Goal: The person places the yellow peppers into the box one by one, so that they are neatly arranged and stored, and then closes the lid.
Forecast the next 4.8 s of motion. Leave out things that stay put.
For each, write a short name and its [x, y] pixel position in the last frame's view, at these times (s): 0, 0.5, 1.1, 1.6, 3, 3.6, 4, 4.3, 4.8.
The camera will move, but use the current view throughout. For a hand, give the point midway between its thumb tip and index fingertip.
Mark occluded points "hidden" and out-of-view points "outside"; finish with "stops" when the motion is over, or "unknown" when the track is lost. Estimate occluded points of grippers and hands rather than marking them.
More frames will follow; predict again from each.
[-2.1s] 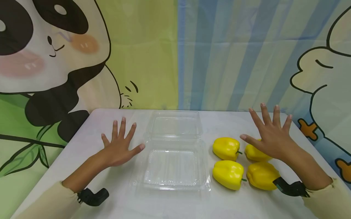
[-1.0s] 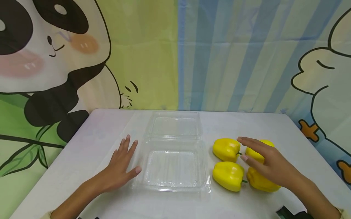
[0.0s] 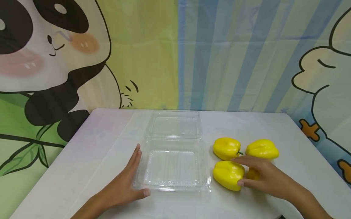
yellow bell pepper: [229, 175] [228, 174] [227, 173] [227, 171] [209, 160] [193, 162] [178, 165] [169, 169] [163, 169]
right hand: [233, 173] [231, 174] [230, 173] [231, 170] [216, 160] [199, 160] [183, 164] [174, 167] [165, 168]

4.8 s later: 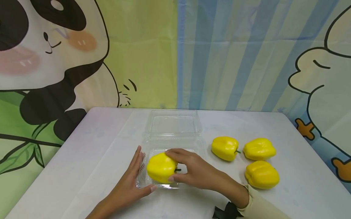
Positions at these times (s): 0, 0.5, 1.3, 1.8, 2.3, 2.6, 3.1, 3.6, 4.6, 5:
yellow bell pepper: [162, 168] [156, 170] stops
right hand: [164, 167] [158, 169] [158, 170] [158, 171] [157, 171] [158, 170] [159, 168] [164, 165] [181, 156] [189, 154]

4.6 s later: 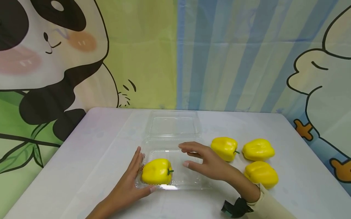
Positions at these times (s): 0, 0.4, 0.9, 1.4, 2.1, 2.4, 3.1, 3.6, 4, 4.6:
right hand: [180, 156] [188, 154] [201, 150] [212, 146] [221, 141] [222, 142] [222, 147] stops

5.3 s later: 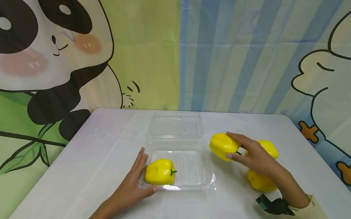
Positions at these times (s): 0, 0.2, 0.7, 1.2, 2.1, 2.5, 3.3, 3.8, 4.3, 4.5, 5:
yellow bell pepper: [224, 147] [223, 147] [219, 148] [213, 149] [202, 155] [199, 158] [193, 164] [192, 167] [192, 169] [191, 170] [192, 172]
right hand: [226, 145] [225, 145] [221, 146] [216, 148] [204, 153] [201, 155] [193, 161] [192, 165] [192, 166] [191, 169] [191, 172]

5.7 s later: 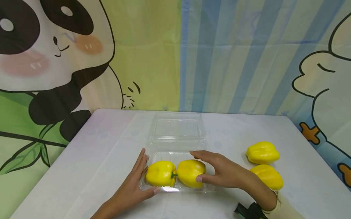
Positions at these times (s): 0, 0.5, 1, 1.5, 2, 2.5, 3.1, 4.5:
right hand: [192, 166] [201, 161] [214, 162] [226, 165] [244, 170] [260, 169] [264, 173] [261, 181]

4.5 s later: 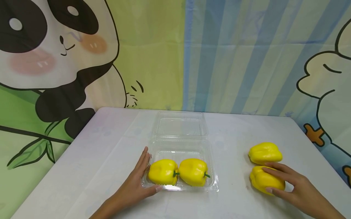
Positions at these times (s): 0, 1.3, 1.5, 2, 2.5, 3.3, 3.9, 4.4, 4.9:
yellow bell pepper: [267, 180] [261, 175] [259, 173] [248, 166] [239, 161] [219, 156] [204, 154] [192, 150] [185, 144]
right hand: [263, 182] [259, 175] [257, 173] [248, 168] [240, 163] [222, 158] [207, 155] [193, 149] [183, 143]

